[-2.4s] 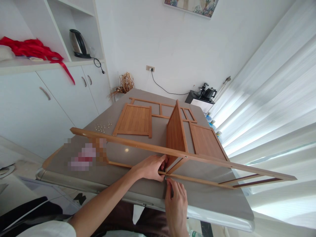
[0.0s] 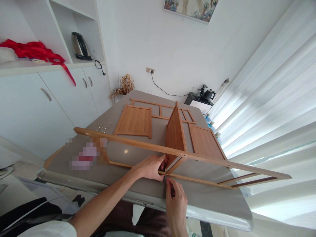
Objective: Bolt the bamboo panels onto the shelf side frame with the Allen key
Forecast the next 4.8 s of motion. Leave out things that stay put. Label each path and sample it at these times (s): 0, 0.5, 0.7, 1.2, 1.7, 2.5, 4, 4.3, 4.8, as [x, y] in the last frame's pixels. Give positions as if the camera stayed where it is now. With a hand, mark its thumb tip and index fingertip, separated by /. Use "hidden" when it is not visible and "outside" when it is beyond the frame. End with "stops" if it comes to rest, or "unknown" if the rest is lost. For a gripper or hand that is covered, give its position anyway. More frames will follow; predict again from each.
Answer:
small metal Allen key: [165, 179] [166, 179] [166, 179] [166, 179] [171, 190] hidden hidden hidden hidden
left hand: [162, 179]/[165, 166] [162, 178]/[164, 167] [162, 177]/[164, 167] [162, 178]/[165, 167] [165, 172]/[165, 165] [156, 173]/[153, 172] [159, 153]/[159, 146] [139, 179]/[142, 174] [123, 156]/[120, 144]
right hand: [169, 183]/[166, 180] [171, 182]/[167, 181] [171, 182]/[167, 181] [170, 182]/[167, 180] [176, 191]/[174, 190] [189, 179]/[190, 175] [204, 179]/[200, 173] [170, 173]/[165, 171] [159, 149]/[163, 146]

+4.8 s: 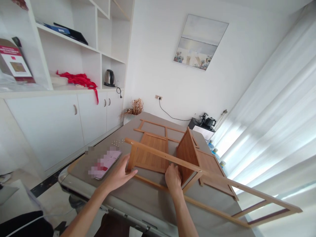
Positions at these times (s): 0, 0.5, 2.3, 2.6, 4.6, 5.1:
long bamboo side frame: [193, 180] [194, 181] [192, 183] [196, 184] [192, 167] [192, 167]
bamboo shelf panel: [151, 153] [151, 153] [153, 145] [153, 143] [148, 142] [146, 141]
left hand: [135, 169]/[133, 157] [134, 171]/[136, 165] [138, 171]/[139, 160] [138, 172]/[141, 161] [128, 137]/[128, 135] [137, 122]/[136, 124]

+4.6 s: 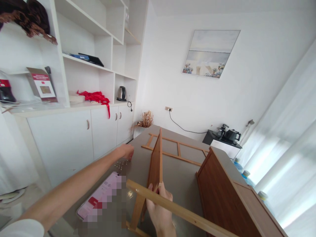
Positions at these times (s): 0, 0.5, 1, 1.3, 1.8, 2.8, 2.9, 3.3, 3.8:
bamboo shelf panel: [156, 168] [154, 166] [156, 160] [157, 160] [157, 160] [158, 161] [157, 160] [152, 159] [153, 160]
small silver screw: hidden hidden hidden hidden hidden hidden hidden [132, 165] [135, 197]
left hand: [135, 157]/[134, 153] [143, 141]/[142, 142] [156, 183]/[160, 184] [156, 185]/[162, 189] [157, 178]/[161, 182] [152, 177]/[155, 180] [153, 177]/[154, 179] [131, 173]/[131, 168] [134, 194]/[135, 196]
right hand: [152, 188]/[154, 198] [149, 190]/[149, 194] [149, 188]/[150, 196] [149, 187]/[149, 194] [148, 187]/[148, 194] [144, 192]/[147, 193] [146, 191]/[147, 193] [146, 191]/[146, 197] [146, 191]/[146, 197]

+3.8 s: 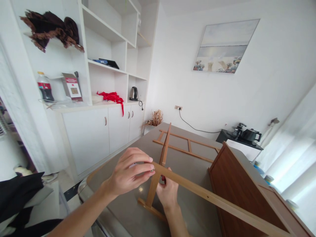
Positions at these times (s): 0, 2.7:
bamboo shelf panel: [165, 149] [162, 156]

